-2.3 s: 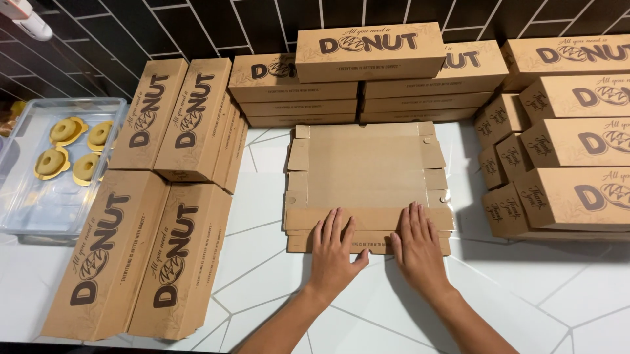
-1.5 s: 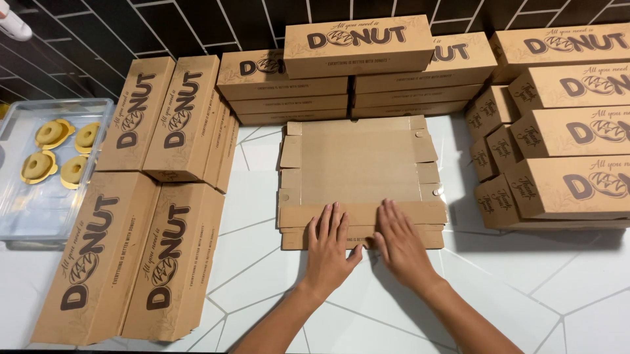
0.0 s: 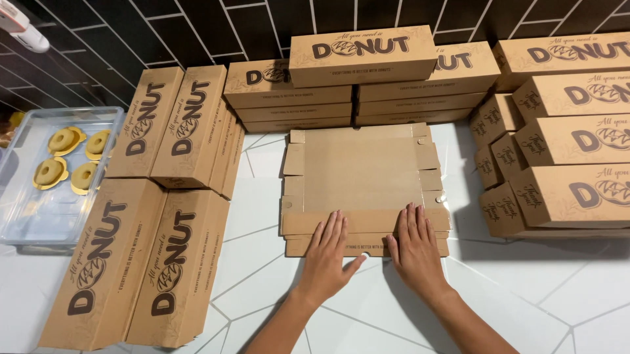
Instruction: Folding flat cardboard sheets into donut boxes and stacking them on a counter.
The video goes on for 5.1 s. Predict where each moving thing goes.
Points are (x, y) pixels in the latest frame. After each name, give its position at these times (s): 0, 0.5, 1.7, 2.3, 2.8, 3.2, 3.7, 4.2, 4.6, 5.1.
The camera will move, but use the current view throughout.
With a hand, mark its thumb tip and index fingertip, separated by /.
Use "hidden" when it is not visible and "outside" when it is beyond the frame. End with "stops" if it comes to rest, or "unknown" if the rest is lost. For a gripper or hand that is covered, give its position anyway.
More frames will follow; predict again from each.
left hand: (366, 255)/(348, 217) (348, 244)/(328, 212) (362, 254)/(353, 222) (344, 235)/(319, 208) (357, 249)/(351, 221) (358, 251)/(351, 219) (356, 255)/(351, 219) (357, 258)/(350, 225) (359, 257)/(351, 224) (329, 237)/(309, 209)
right hand: (389, 238)/(403, 210) (389, 239)/(402, 210) (390, 240)/(403, 211) (387, 240)/(402, 212) (364, 243)/(366, 214) (364, 246)/(367, 215) (354, 251)/(355, 221) (353, 254)/(359, 222) (355, 255)/(361, 223) (368, 247)/(377, 217)

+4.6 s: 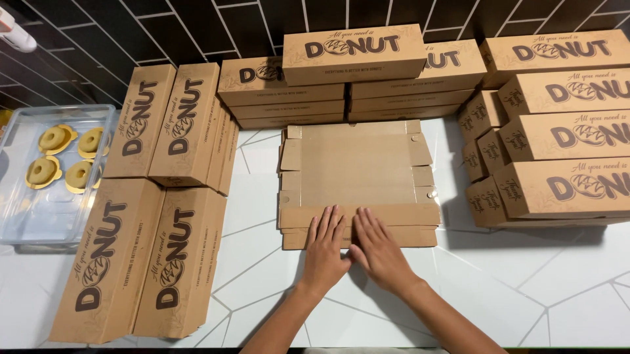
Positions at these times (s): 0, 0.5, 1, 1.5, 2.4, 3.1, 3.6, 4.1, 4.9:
left hand: (353, 249)/(345, 219) (323, 231)/(304, 205) (338, 235)/(319, 207) (360, 249)/(354, 219) (359, 246)/(351, 215) (363, 247)/(351, 214) (358, 246)/(352, 213) (354, 246)/(348, 215) (355, 246)/(343, 214)
right hand: (349, 247)/(354, 217) (361, 240)/(369, 211) (359, 241)/(367, 211) (362, 240)/(365, 211) (365, 238)/(366, 210) (381, 229)/(389, 203) (359, 240)/(362, 212) (357, 241)/(361, 210) (354, 241)/(361, 211)

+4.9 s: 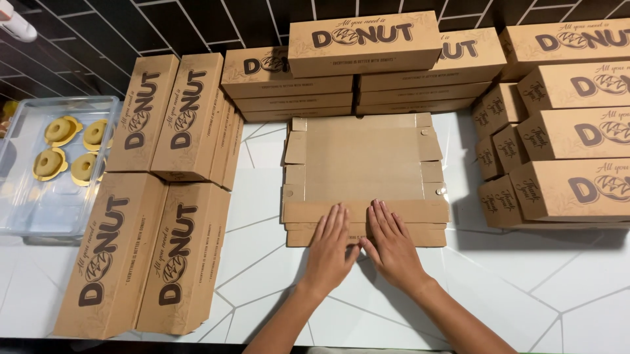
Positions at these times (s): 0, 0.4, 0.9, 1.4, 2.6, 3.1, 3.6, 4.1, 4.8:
left hand: (361, 245)/(349, 211) (341, 231)/(328, 203) (342, 231)/(328, 204) (342, 230)/(328, 203) (348, 233)/(334, 206) (331, 223)/(320, 200) (324, 250)/(317, 238) (294, 179)/(284, 170) (285, 170)/(283, 165)
right hand: (360, 240)/(368, 209) (383, 228)/(396, 202) (374, 226)/(378, 201) (370, 228)/(372, 203) (368, 235)/(368, 208) (404, 224)/(404, 196) (411, 251)/(414, 236) (436, 179)/(447, 164) (438, 166)/(446, 160)

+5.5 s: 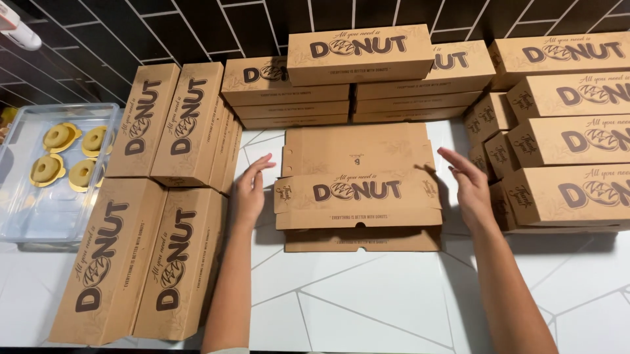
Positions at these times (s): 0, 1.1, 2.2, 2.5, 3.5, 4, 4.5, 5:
flat cardboard donut box sheet: (357, 177) (351, 196) (345, 219) (345, 219) (351, 189) (356, 180) (357, 174) (359, 172)
left hand: (261, 172)/(275, 164) (335, 188)/(333, 160) (341, 178)/(334, 152) (341, 177)/(333, 151) (342, 175)/(325, 154) (351, 177)/(346, 156) (352, 175)/(347, 151) (351, 176)/(346, 151)
right hand: (455, 176)/(441, 149) (354, 224)/(359, 197) (352, 186)/(345, 167) (347, 170)/(340, 155) (355, 189)/(355, 169) (371, 169)/(370, 149) (362, 176)/(364, 152) (362, 169)/(384, 143)

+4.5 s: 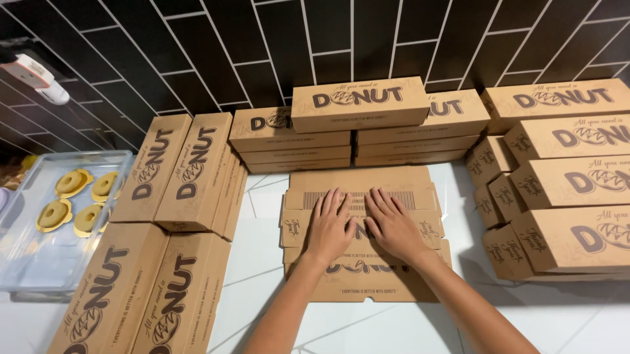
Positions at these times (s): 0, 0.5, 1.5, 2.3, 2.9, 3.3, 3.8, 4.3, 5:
left hand: (355, 219)/(349, 196) (354, 220)/(349, 195) (344, 212)/(325, 192) (355, 220)/(353, 195) (356, 219)/(354, 196) (335, 213)/(321, 192) (349, 214)/(334, 191) (354, 217)/(353, 196) (347, 213)/(344, 192)
right hand: (366, 221)/(366, 196) (365, 213)/(386, 187) (365, 217)/(366, 195) (369, 212)/(378, 190) (363, 220)/(369, 193) (363, 220)/(369, 193) (366, 215)/(376, 191) (359, 215)/(370, 193) (368, 208)/(391, 185)

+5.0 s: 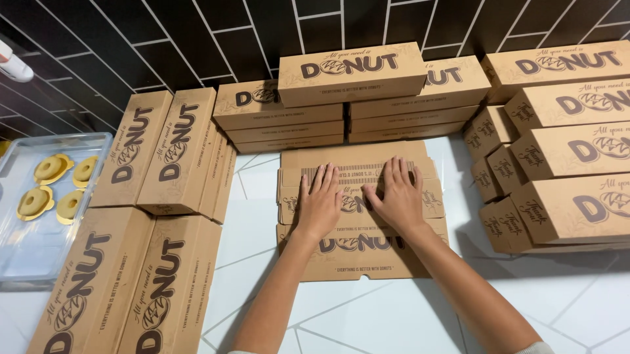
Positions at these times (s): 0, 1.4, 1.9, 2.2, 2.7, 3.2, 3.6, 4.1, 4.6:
left hand: (342, 192)/(338, 171) (329, 193)/(322, 169) (329, 193)/(322, 168) (329, 192)/(321, 167) (330, 192)/(321, 168) (355, 201)/(350, 176) (347, 198)/(339, 175) (338, 194)/(331, 170) (333, 193)/(329, 170)
right hand: (364, 186)/(387, 162) (352, 188)/(354, 168) (384, 186)/(388, 165) (352, 193)/(351, 172) (360, 188)/(361, 167) (377, 185)/(382, 163) (378, 185)/(382, 163) (342, 189)/(340, 168) (334, 193)/(335, 174)

